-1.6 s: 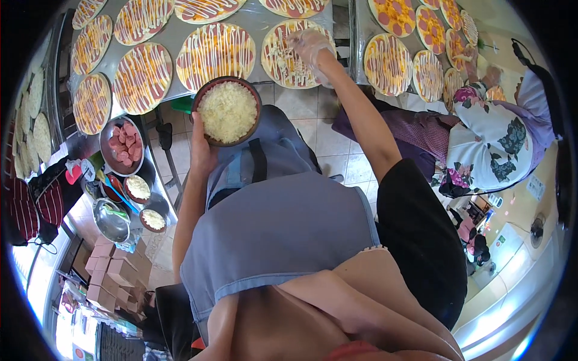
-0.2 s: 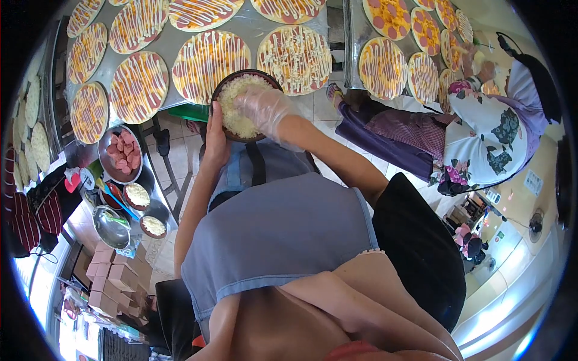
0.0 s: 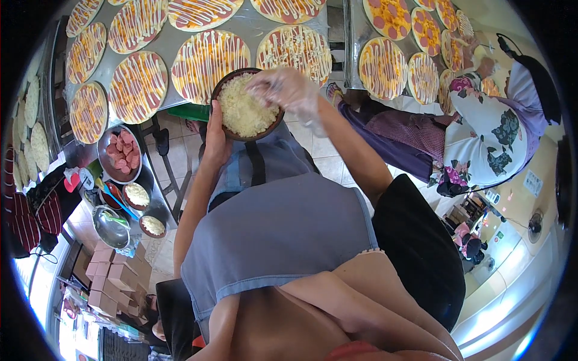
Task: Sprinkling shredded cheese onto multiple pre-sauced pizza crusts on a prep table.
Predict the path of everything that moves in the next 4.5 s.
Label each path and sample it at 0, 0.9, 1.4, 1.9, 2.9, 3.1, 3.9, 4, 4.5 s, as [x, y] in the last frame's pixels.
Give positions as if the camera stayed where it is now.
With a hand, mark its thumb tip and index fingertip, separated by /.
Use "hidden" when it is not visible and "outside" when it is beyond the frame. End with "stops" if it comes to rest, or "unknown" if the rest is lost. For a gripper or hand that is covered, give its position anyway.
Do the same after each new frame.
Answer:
brown bowl of shredded cheese: [247, 105] [214, 125] [213, 125] [212, 124] [234, 108] [225, 93] [228, 27] [216, 35] [196, 62]
left hand: [214, 103]/[231, 95] [179, 134]/[198, 120] [178, 134]/[197, 120] [178, 132]/[196, 118] [199, 99]/[219, 94] [191, 83]/[214, 80] [192, 24]/[217, 24] [181, 33]/[206, 31] [157, 67]/[179, 61]
right hand: [256, 94]/[251, 90] [296, 69]/[292, 69] [309, 34]/[303, 31] [327, 65]/[323, 64] [228, 114]/[223, 104] [220, 107]/[218, 98] outside outside outside

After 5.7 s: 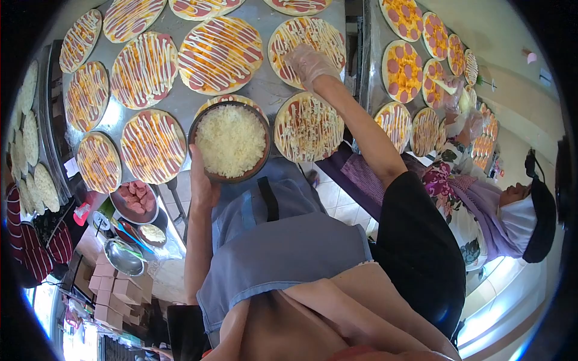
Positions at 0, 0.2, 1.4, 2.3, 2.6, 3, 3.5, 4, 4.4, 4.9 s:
brown bowl of shredded cheese: [230, 141] [235, 132] [250, 116] [245, 132] hidden hidden hidden [255, 125] [278, 107] [268, 105]
left hand: [191, 146]/[211, 133] [196, 135]/[217, 124] [215, 117]/[236, 107] [207, 133]/[225, 122] unknown
right hand: [301, 67]/[295, 62] [296, 65]/[297, 60] [320, 59]/[318, 55] [343, 58]/[339, 58] [339, 68]/[334, 63] [315, 78]/[308, 74] [304, 73]/[297, 69] [314, 66]/[308, 54] [272, 119]/[267, 106] [305, 43]/[303, 41]

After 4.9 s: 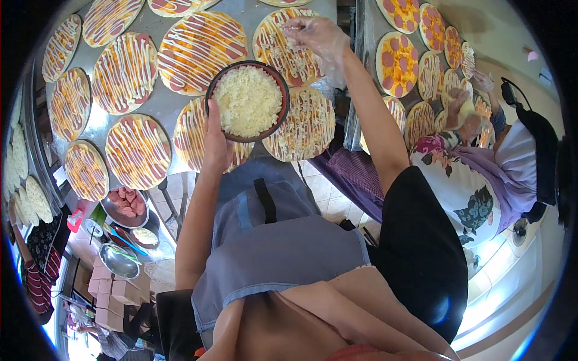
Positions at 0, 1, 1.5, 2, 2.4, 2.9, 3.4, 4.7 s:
brown bowl of shredded cheese: [247, 101] [231, 128] [234, 129] [242, 118] [253, 113] [228, 123] [228, 127] [235, 73]
left hand: [210, 102]/[229, 94] [190, 133]/[210, 120] [192, 134]/[209, 120] [210, 121]/[229, 114] [215, 115]/[237, 108] [193, 129]/[212, 116] [189, 134]/[204, 120] [195, 77]/[218, 67]
right hand: [284, 35]/[282, 32] [300, 48]/[294, 44] [308, 60]/[309, 57] [264, 110]/[263, 103] [259, 112]/[258, 108] [300, 71]/[296, 67] [305, 49]/[297, 45] [238, 86]/[230, 76]

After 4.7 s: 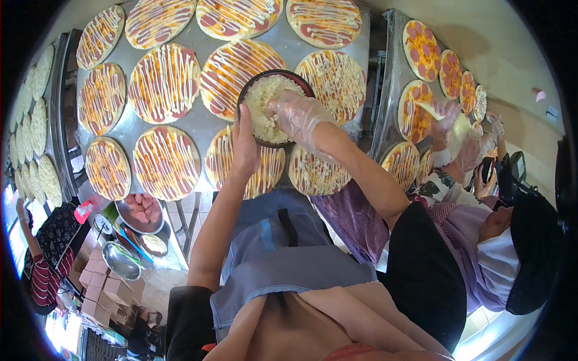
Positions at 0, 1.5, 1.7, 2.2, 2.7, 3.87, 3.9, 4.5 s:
brown bowl of shredded cheese: [275, 108] [259, 145] [259, 148] [263, 157] [260, 155] [266, 145] [265, 144] [264, 99]
left hand: [240, 106]/[260, 99] [218, 148]/[240, 137] [218, 150]/[240, 140] [222, 158]/[241, 147] [219, 158]/[238, 147] [223, 145]/[241, 135] [223, 143]/[242, 134] [223, 101]/[244, 92]
right hand: [278, 122]/[271, 111] [343, 13]/[341, 12] [349, 6]/[345, 3] outside [316, 17]/[311, 17] [354, 28]/[348, 26] [354, 27]/[349, 24] [337, 19]/[333, 21]

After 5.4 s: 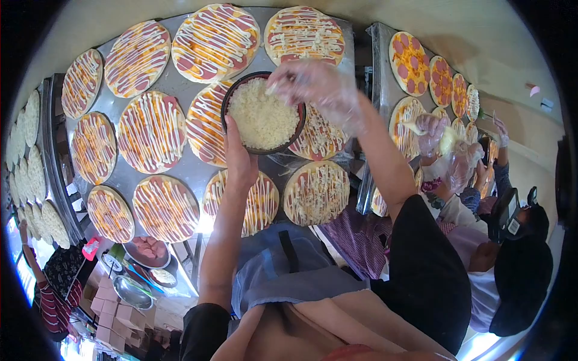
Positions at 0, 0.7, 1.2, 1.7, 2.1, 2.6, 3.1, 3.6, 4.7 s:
brown bowl of shredded cheese: [263, 113] [248, 157] [252, 176] [247, 179] [249, 157] [254, 137] [229, 150] [212, 170] [186, 210]
left hand: [225, 119]/[245, 109] [208, 167]/[227, 151] [212, 185]/[232, 171] [209, 189]/[228, 174] [213, 166]/[230, 151] [211, 138]/[237, 124] [190, 149]/[214, 137] [172, 172]/[194, 159] [150, 210]/[174, 197]
right hand: [281, 90]/[275, 89] [316, 14]/[317, 9] [300, 24]/[287, 21] [320, 20]/[308, 15] [277, 101]/[269, 85] [241, 142]/[242, 135] [325, 49]/[323, 50] [337, 31]/[342, 26] [179, 234]/[181, 211]

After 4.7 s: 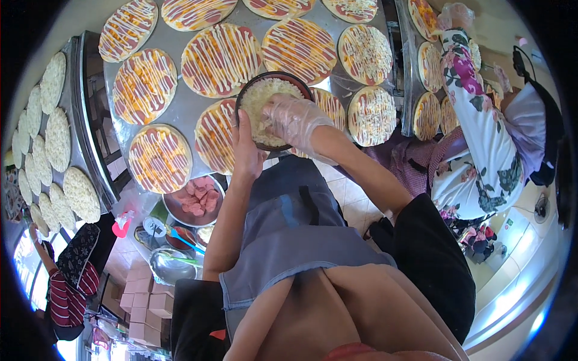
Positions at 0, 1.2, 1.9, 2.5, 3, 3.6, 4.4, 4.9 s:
brown bowl of shredded cheese: [275, 111] [264, 186] [275, 205] [275, 203] [294, 181] [299, 180] [290, 190] [305, 174]
left hand: [237, 112]/[258, 105] [235, 194]/[246, 180] [247, 214]/[257, 198] [250, 214]/[260, 199] [268, 187]/[267, 173] [272, 183]/[278, 171] [267, 194]/[274, 184] [287, 171]/[288, 165]
right hand: [270, 132]/[269, 113] [321, 114]/[318, 106] [324, 98]/[315, 94] [300, 128]/[299, 123] [292, 202]/[288, 184] [326, 163]/[320, 157] [344, 122]/[339, 117] [330, 138]/[328, 135]

